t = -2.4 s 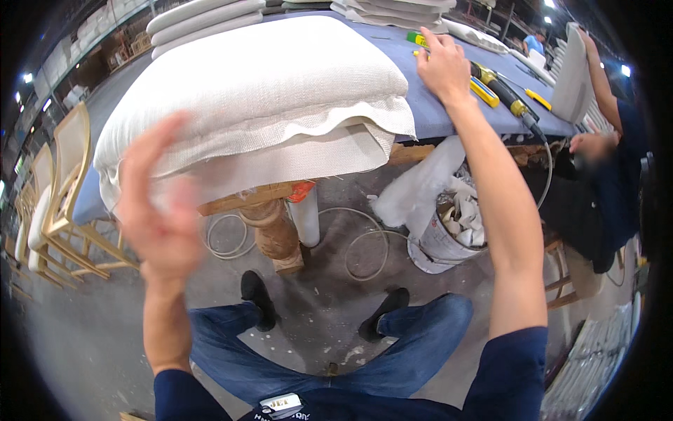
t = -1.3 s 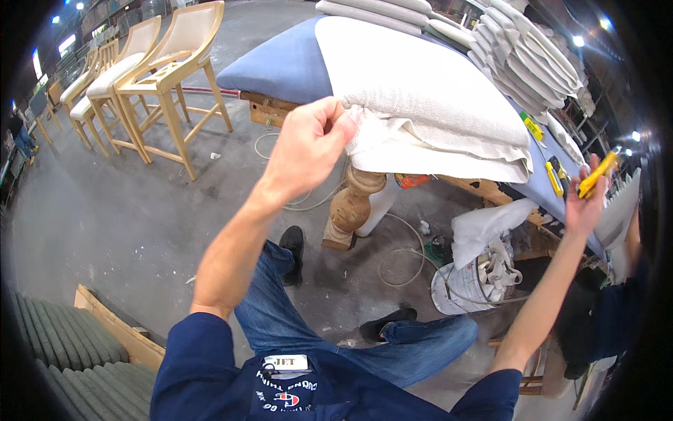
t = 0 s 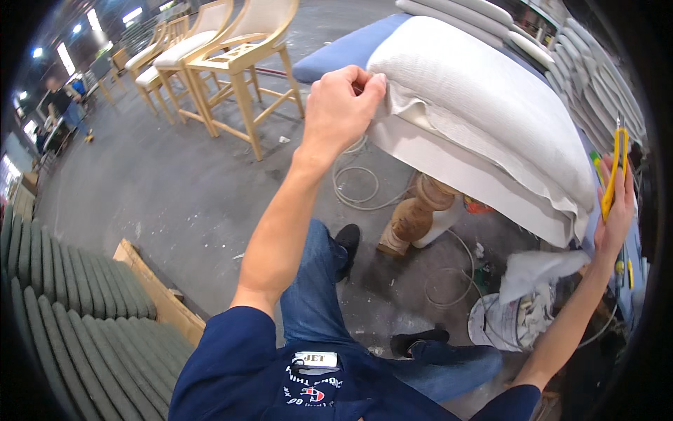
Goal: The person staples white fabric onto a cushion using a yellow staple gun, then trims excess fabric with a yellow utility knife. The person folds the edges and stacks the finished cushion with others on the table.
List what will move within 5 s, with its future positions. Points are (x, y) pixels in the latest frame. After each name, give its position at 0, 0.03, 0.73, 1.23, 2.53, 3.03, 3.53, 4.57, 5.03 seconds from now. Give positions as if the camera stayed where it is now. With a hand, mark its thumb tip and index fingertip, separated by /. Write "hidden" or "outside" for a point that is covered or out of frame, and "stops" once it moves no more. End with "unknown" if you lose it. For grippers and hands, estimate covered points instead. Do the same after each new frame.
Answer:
yellow utility knife: (616, 168) (622, 169) (524, 68) (445, 74) (450, 77) (444, 73) (444, 76) (454, 93) (453, 98)
white fabric-covered cushion: (487, 114) (494, 116) (427, 65) stops
left hand: (385, 83)/(374, 95) (389, 85)/(377, 100) (395, 87)/(385, 87) (399, 92)/(388, 87) (396, 92)/(387, 83) (395, 92)/(385, 83) (394, 95)/(385, 85) (394, 101)/(387, 89) (393, 102)/(386, 92)
right hand: (624, 178)/(621, 160) (627, 176)/(624, 157) (530, 80)/(524, 77) (461, 90)/(443, 57) (457, 91)/(454, 73) (453, 86)/(444, 67) (458, 87)/(447, 69) (466, 106)/(449, 77) (467, 113)/(447, 80)

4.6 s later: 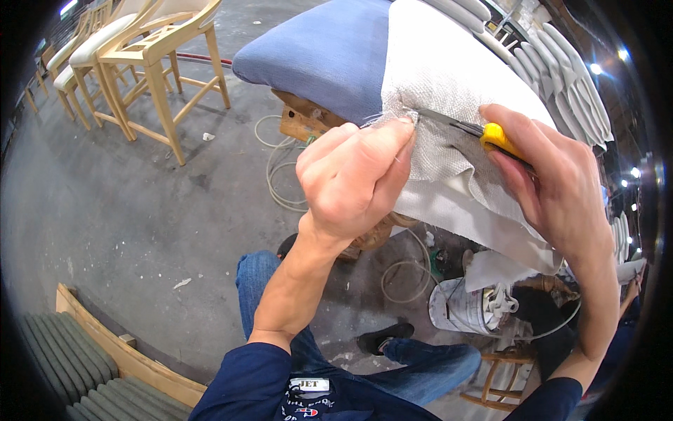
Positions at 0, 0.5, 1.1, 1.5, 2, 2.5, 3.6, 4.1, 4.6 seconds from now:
yellow utility knife: (490, 136) (484, 139) (489, 126) (486, 127) (482, 134) (504, 135) (490, 122) (498, 131) (519, 163)
left hand: (402, 133)/(405, 121) (400, 135)/(404, 126) (392, 144)/(394, 119) (383, 145)/(402, 124) (396, 156)/(413, 139) (396, 154)/(399, 128) (394, 144)/(393, 125) (395, 161)/(400, 143) (429, 217)/(445, 205)
right hand: (502, 156)/(489, 112) (498, 162)/(483, 115) (503, 149)/(485, 96) (503, 149)/(480, 100) (499, 157)/(479, 105) (521, 163)/(503, 97) (513, 145)/(486, 89) (522, 154)/(499, 104) (534, 181)/(522, 132)

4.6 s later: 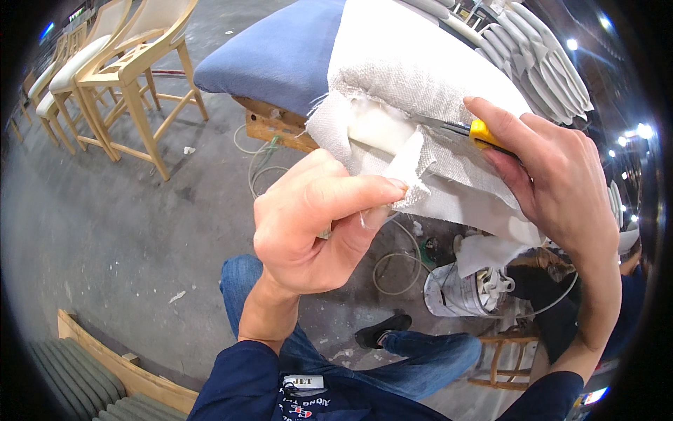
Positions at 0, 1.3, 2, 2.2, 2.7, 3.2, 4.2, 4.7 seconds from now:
yellow utility knife: (478, 133) (539, 180) (474, 127) (466, 125) (481, 137) (512, 165) (578, 210) (595, 220)
white fabric-covered cushion: (423, 76) (423, 76) (423, 76) (423, 76) (423, 76) (423, 76) (419, 97) (403, 94)
left hand: (381, 193)/(391, 179) (396, 134)/(364, 107) (409, 143)/(392, 135) (413, 144)/(400, 135) (424, 163)/(416, 154) (441, 229)/(441, 212) (342, 153)/(347, 120) (422, 137)/(400, 107)
right hand: (498, 149)/(476, 102) (548, 207)/(547, 149) (501, 152)/(475, 100) (497, 150)/(471, 100) (509, 163)/(485, 114) (529, 185)/(513, 142) (591, 198)/(571, 186) (592, 228)/(585, 204)

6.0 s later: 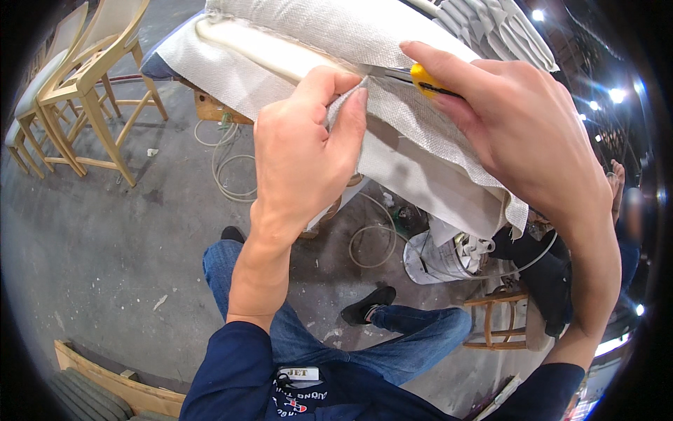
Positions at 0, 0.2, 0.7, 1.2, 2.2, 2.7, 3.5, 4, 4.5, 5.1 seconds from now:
yellow utility knife: (421, 78) (425, 83) (467, 116) (494, 149) (496, 149) (481, 144) (519, 187) (542, 197) (528, 183) (533, 185)
left hand: (363, 93)/(355, 83) (358, 100)/(356, 89) (395, 154)/(394, 136) (408, 239)/(413, 213) (431, 149)/(427, 139) (417, 145)/(414, 139) (445, 205)/(448, 198) (467, 195)/(468, 160) (469, 190)/(469, 178) (483, 213)/(483, 204)
right hand: (455, 103)/(419, 53) (449, 106)/(417, 59) (489, 139)/(464, 87) (510, 170)/(492, 122) (509, 173)/(496, 124) (511, 182)/(507, 162) (531, 208)/(524, 176) (547, 216)/(545, 171) (539, 203)/(529, 158) (546, 202)/(533, 164)

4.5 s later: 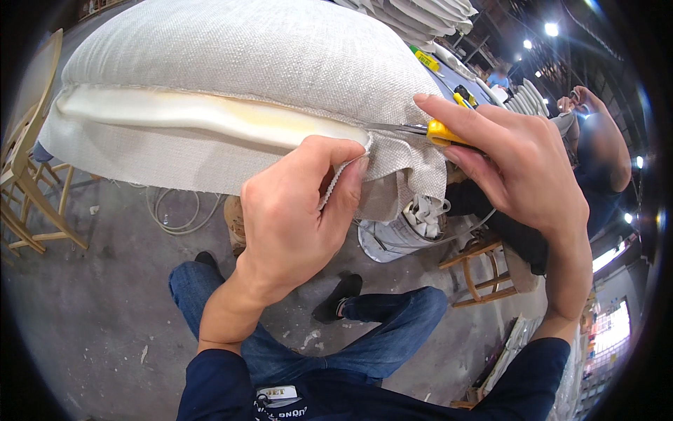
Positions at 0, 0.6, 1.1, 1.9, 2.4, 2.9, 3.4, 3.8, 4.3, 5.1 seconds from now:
yellow utility knife: (436, 132) (446, 133) (466, 146) (495, 183) (490, 167) (456, 145) (443, 148) (479, 155) (465, 153) (454, 169)
left hand: (353, 164)/(348, 151) (374, 188)/(371, 177) (392, 238)/(395, 226) (394, 168)/(386, 144) (406, 160)/(394, 149) (397, 164)/(391, 151) (403, 173)/(395, 167) (406, 175)/(396, 156) (410, 175)/(415, 163) (414, 202)/(429, 191)
right hand: (462, 153)/(425, 100) (472, 149)/(437, 106) (476, 161)/(455, 125) (497, 199)/(494, 159) (496, 181)/(490, 144) (470, 165)/(456, 129) (461, 173)/(449, 146) (478, 174)/(475, 135) (475, 169)/(462, 131) (458, 186)/(453, 147)

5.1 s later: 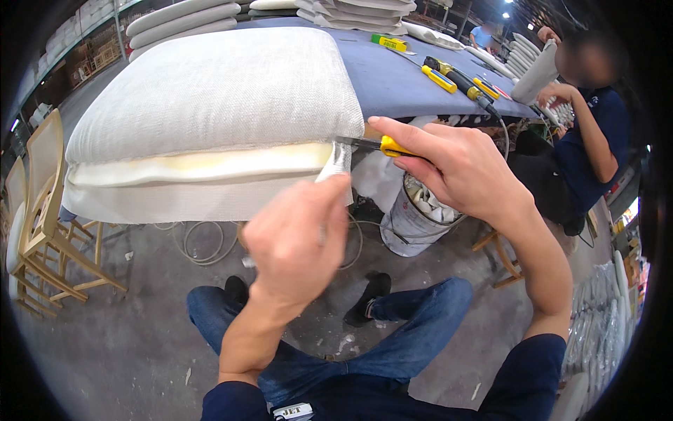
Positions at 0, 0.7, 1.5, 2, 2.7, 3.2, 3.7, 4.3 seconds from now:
yellow utility knife: (389, 146) (418, 153) (411, 169) (394, 160) (383, 162) (377, 158) (387, 163) (390, 160)
left hand: (336, 193)/(340, 178) (324, 186)/(320, 163) (330, 137)/(312, 125) (335, 138)/(314, 138) (330, 142)/(311, 149) (326, 140)/(311, 146) (323, 163)/(317, 163) (327, 156)/(323, 159)
right hand: (404, 163)/(378, 124) (416, 169)/(413, 120) (410, 183)/(408, 135) (398, 175)/(386, 131) (390, 175)/(371, 136) (391, 170)/(367, 135) (403, 174)/(376, 139) (401, 173)/(377, 135)

